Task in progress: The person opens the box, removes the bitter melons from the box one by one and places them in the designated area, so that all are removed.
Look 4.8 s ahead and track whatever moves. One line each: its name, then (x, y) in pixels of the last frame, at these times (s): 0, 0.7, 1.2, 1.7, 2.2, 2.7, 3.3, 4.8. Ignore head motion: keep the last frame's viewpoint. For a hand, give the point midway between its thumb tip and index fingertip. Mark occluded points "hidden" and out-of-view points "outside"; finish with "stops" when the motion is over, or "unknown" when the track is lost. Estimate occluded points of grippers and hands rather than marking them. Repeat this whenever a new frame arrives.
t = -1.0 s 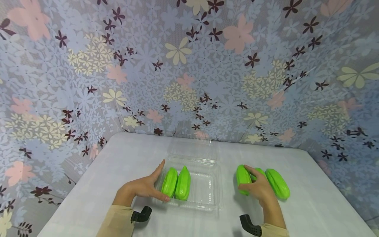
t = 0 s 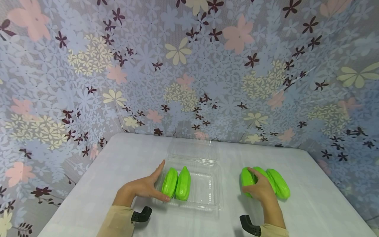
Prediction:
right hand: (249, 177) (249, 178) (248, 177) (248, 169) (238, 163) (224, 162) (204, 169) (187, 179)

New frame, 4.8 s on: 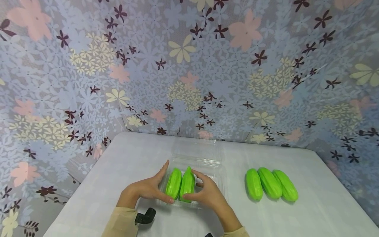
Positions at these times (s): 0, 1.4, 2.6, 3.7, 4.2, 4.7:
green bitter melon: (188, 185) (187, 184) (190, 182) (210, 174) (217, 174) (226, 172)
right hand: (191, 180) (187, 182) (191, 179) (211, 172) (219, 171) (228, 169)

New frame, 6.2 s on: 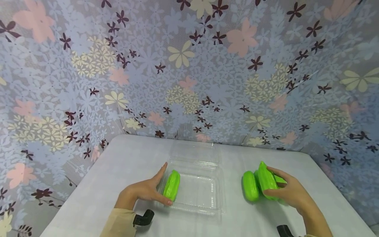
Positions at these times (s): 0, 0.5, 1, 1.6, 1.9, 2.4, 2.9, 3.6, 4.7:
green bitter melon: (267, 181) (287, 183) (300, 189) (301, 195) (297, 193) stops
right hand: (269, 177) (289, 177) (301, 182) (300, 189) (299, 187) (309, 191) (306, 176) (274, 170) (221, 174)

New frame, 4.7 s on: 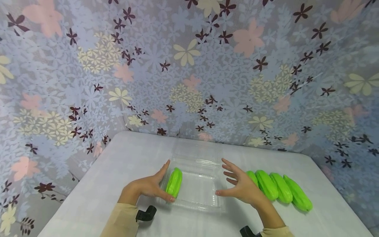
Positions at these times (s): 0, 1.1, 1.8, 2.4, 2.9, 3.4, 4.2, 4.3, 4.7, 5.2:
green bitter melon: (174, 184) (174, 184) (174, 184) (174, 183) (174, 184) (175, 183) (184, 182) (187, 182) (200, 185) (223, 195)
right hand: (223, 173) (193, 181) (181, 180) (176, 178) (176, 180) (176, 179) (186, 177) (188, 177) (202, 181) (226, 190)

